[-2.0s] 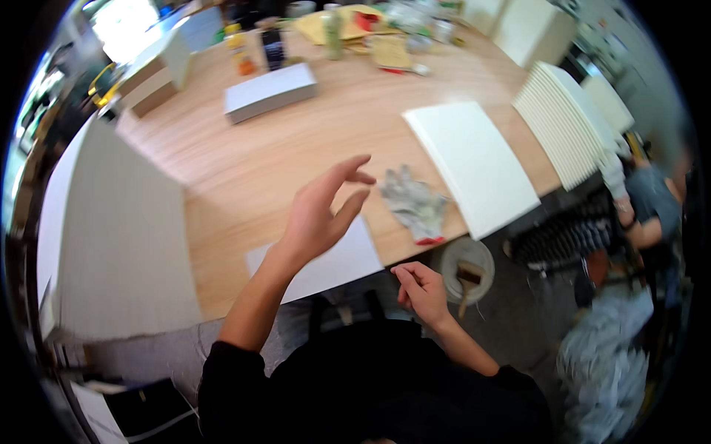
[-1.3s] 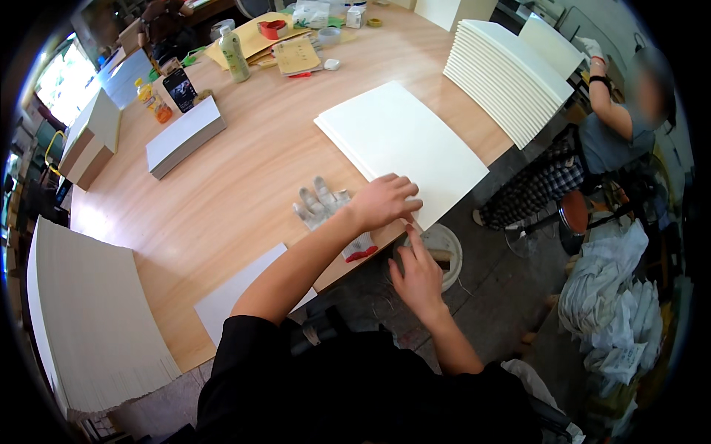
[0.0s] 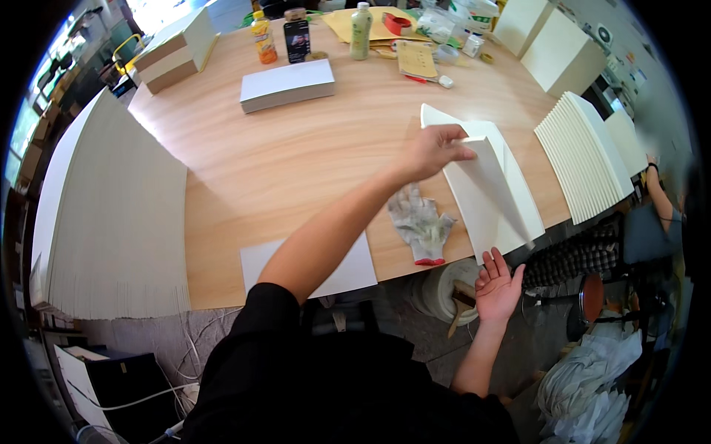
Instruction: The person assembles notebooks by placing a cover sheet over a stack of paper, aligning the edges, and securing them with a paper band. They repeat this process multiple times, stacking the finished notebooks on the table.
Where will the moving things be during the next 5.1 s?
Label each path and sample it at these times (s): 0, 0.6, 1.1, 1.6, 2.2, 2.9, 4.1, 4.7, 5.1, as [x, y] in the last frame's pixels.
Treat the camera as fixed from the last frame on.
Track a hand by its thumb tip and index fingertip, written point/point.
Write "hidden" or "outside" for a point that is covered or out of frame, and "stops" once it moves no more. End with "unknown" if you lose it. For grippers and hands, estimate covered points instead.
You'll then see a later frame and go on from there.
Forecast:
cream paper pad: [483, 172] [304, 185] [295, 188] [300, 186] [297, 189] [296, 190] [294, 185] [297, 182] [298, 176]
printed kraft paper band: [328, 266] [328, 266] [328, 266] [328, 266] [328, 266] [328, 266] [303, 252] [302, 250] [309, 249]
left hand: [471, 156]/[467, 151] [246, 196]/[261, 199] [251, 217]/[252, 222] [236, 247]/[233, 246] [255, 284]/[243, 262] [255, 285]/[243, 263] [275, 255]/[263, 248] [280, 245]/[279, 223] [304, 237]/[355, 231]
right hand: [520, 262]/[493, 249] [395, 209]/[386, 192] [377, 214]/[372, 210] [377, 216]/[373, 218] [370, 224]/[373, 220] [369, 224]/[371, 220] [348, 238]/[361, 231] [349, 230]/[361, 228] [412, 220]/[411, 215]

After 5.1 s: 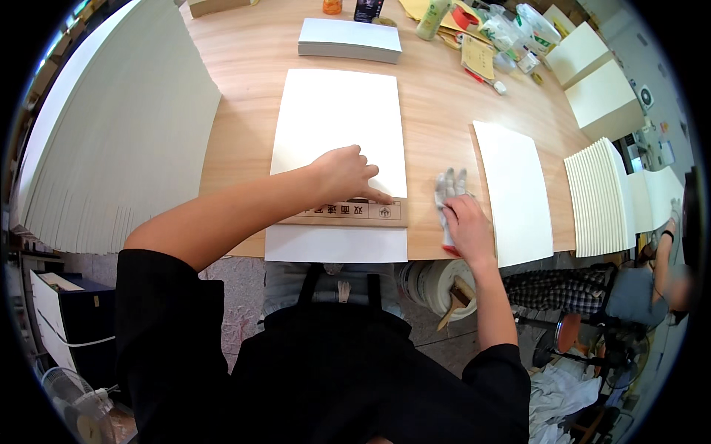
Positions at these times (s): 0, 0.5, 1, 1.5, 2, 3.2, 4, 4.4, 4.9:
cream paper pad: [340, 135] [340, 135] [340, 135] [342, 133] [294, 44] [96, 90] [91, 94] [94, 29] [94, 29]
gray work glove with red cuff: [451, 204] [343, 216] [448, 219] [449, 207] [459, 199] stops
printed kraft paper band: [342, 211] [360, 214] [347, 207] [348, 201] [296, 110] [55, 187] [39, 216] hidden hidden
left hand: [336, 197]/[390, 204] [340, 195]/[387, 199] [360, 188]/[395, 204] [316, 213]/[330, 200] [156, 53]/[162, 42] unknown
right hand: [448, 208]/[448, 202] [320, 242]/[312, 228] [434, 236]/[433, 232] [454, 186]/[454, 182] [335, 79]/[314, 76] outside outside [421, 225]/[418, 222] [456, 287]/[454, 283]

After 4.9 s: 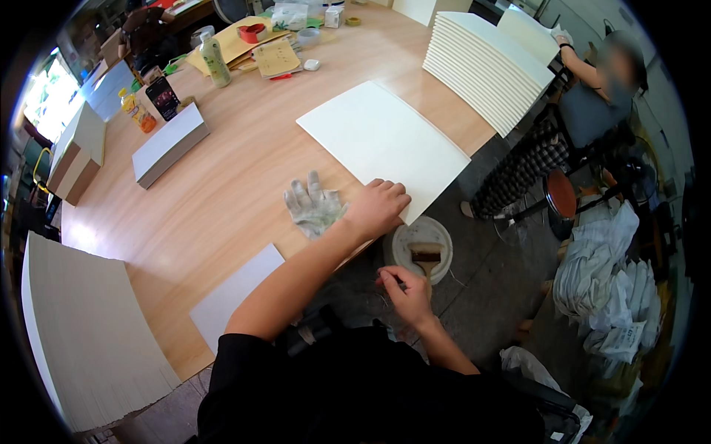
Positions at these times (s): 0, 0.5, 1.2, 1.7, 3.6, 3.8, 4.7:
cream paper pad: [383, 147] [385, 141] [385, 140] [364, 129] [205, 243] stops
left hand: [400, 221]/[407, 201] [400, 202]/[400, 188] [405, 194]/[404, 184] [400, 159]/[391, 147] [184, 288]/[188, 296] [212, 333]/[201, 323] [218, 339]/[202, 324]
right hand: [384, 275]/[381, 271] [397, 235]/[404, 212] [401, 223]/[409, 203] [416, 213]/[417, 202] [273, 230]/[276, 222] [283, 232]/[282, 229] [282, 239]/[282, 231]

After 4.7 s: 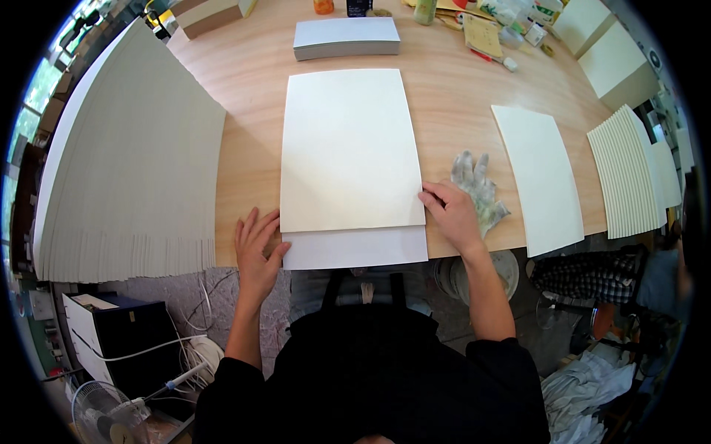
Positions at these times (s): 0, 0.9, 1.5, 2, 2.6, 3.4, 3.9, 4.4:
cream paper pad: [350, 149] [349, 145] [347, 141] [348, 140] [346, 133] [346, 133] [346, 133] [348, 140]
gray work glove with red cuff: [478, 193] [478, 193] [478, 193] [478, 193] [465, 201] [329, 234] [300, 216] [460, 207]
printed kraft paper band: [354, 248] [354, 248] [353, 228] [353, 212] [357, 213] stops
left hand: [287, 245]/[280, 220] [346, 271]/[351, 209] [318, 231]/[313, 212] [331, 208]/[310, 204] [359, 193]/[406, 197] [368, 194]/[404, 201] [371, 197]/[405, 204] [341, 221]/[359, 204]
right hand: [424, 195]/[425, 187] [455, 219]/[460, 198] [412, 227]/[413, 213] [402, 201]/[417, 200] [461, 199]/[462, 193] [301, 247]/[295, 232] [285, 247]/[276, 231] [460, 203]/[458, 194]

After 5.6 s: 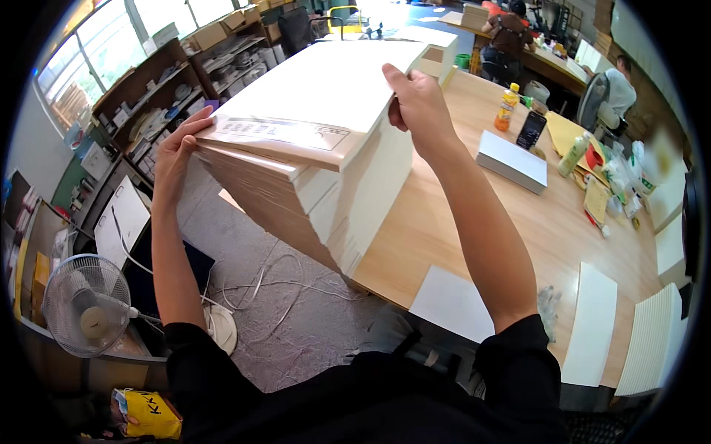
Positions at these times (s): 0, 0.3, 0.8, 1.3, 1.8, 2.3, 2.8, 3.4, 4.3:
cream paper pad: [311, 94] [293, 96] [342, 81] stops
cream paper pad: [591, 324] [591, 324] [591, 324] [592, 329] [593, 330] [579, 315] [496, 252] [487, 247] [491, 248]
printed kraft paper band: [278, 135] [247, 139] [215, 123] hidden hidden hidden hidden hidden hidden
left hand: [195, 139]/[209, 118] [186, 144]/[198, 125] [124, 177]/[125, 146] [554, 371]/[569, 366] [552, 371]/[560, 366] [582, 275]/[582, 275] [446, 234]/[451, 246] [436, 255]/[430, 256] [413, 296]/[421, 274]
right hand: [380, 70]/[383, 90] [350, 76]/[367, 88] [513, 290]/[507, 286] [526, 393]/[522, 391] [541, 401]/[545, 395] [557, 371]/[549, 360] [528, 301]/[523, 285] [524, 294]/[521, 288] [520, 303]/[522, 299]

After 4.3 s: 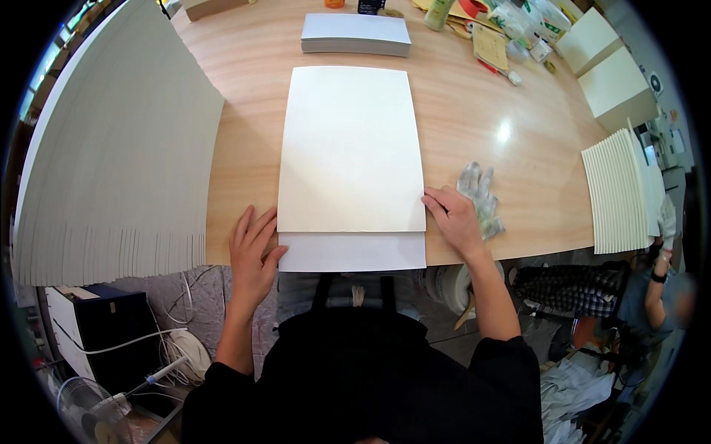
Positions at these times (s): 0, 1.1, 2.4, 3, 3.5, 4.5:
gray work glove with red cuff: [480, 200] [473, 198] [476, 209] [470, 208] [356, 222] [472, 220]
printed kraft paper band: [352, 251] [352, 251] [351, 219] [361, 216] [364, 220] [363, 202]
left hand: [283, 248]/[278, 219] [354, 270]/[365, 208] [324, 215]/[304, 210] [366, 191]/[407, 201] [359, 200]/[404, 202] [335, 210]/[335, 200]
right hand: [425, 199]/[427, 192] [467, 201]/[467, 194] [397, 208]/[415, 208] [466, 197]/[468, 186] [340, 258]/[334, 242] [476, 179]/[473, 177]

